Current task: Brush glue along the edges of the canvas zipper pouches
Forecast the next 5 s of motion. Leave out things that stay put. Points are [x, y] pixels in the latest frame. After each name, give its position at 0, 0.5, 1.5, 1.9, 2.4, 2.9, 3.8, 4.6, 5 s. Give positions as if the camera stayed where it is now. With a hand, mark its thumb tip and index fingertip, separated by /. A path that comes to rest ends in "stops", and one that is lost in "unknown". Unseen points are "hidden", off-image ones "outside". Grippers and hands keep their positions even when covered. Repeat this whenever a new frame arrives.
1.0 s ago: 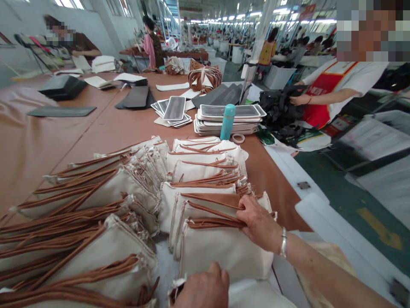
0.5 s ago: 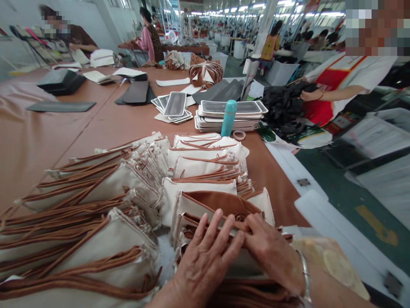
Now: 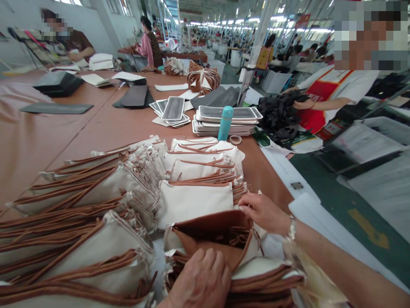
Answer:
stack of cream canvas pouches: [218, 248] [211, 244] [213, 233] [210, 235] [207, 232] [205, 231] [205, 237] [206, 243] [210, 243]
left hand: [224, 273]/[221, 273] [218, 268]/[219, 262] [209, 294]/[208, 282] [204, 283]/[206, 284] unknown
right hand: [241, 206]/[241, 211] [222, 199]/[219, 198] [237, 210]/[230, 205] [238, 217]/[231, 218] [227, 214]/[222, 215] [226, 214]/[221, 217] [232, 232]/[226, 234] [235, 253]/[228, 253] [239, 248]/[229, 247]

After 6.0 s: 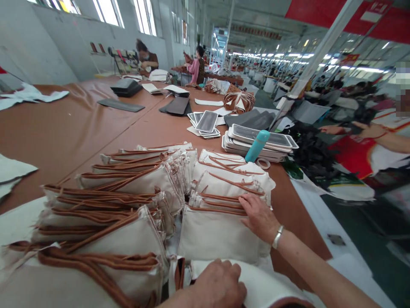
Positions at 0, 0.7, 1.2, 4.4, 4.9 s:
stack of cream canvas pouches: [221, 240] [220, 244] [221, 241] [217, 231] [215, 232]
left hand: [243, 305]/[235, 293] [236, 294]/[233, 295] [237, 293]/[233, 295] [237, 275]/[235, 270] [237, 277]/[234, 270]
right hand: [246, 216]/[239, 201] [248, 234]/[242, 236] [244, 230]/[238, 221] [241, 232]/[234, 232] [239, 241]/[232, 242]

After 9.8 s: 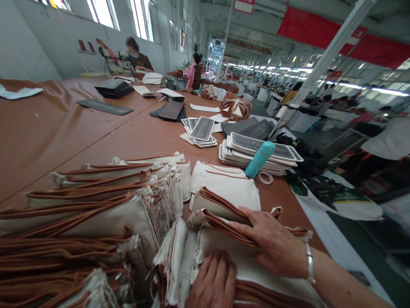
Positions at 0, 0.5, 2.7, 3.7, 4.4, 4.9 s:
stack of cream canvas pouches: [234, 255] [229, 257] [224, 239] [229, 234] [232, 237] [231, 238]
small bunch of cream canvas pouches: [225, 184] [225, 184] [225, 184] hidden [218, 181] [235, 160]
left hand: [228, 281]/[233, 267] [231, 284]/[233, 267] [262, 279]/[268, 253] [228, 244]/[228, 225] [230, 244]/[228, 224] [233, 243]/[228, 225]
right hand: [263, 254]/[231, 224] [267, 273]/[231, 233] [240, 264]/[229, 249] unknown

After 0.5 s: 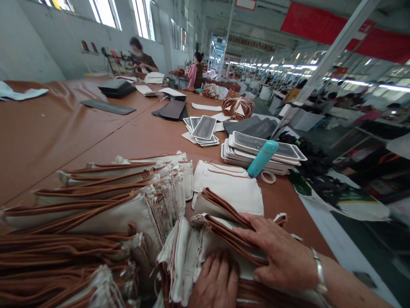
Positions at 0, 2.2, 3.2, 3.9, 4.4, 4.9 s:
stack of cream canvas pouches: [231, 255] [226, 237] [231, 233] [234, 236] stops
small bunch of cream canvas pouches: [229, 184] [229, 184] hidden [220, 180] [237, 158] hidden
left hand: [233, 282]/[235, 265] [265, 278]/[270, 252] [230, 243]/[230, 223] [232, 242]/[230, 223] stops
right hand: [269, 272]/[233, 232] [242, 262]/[232, 247] unknown

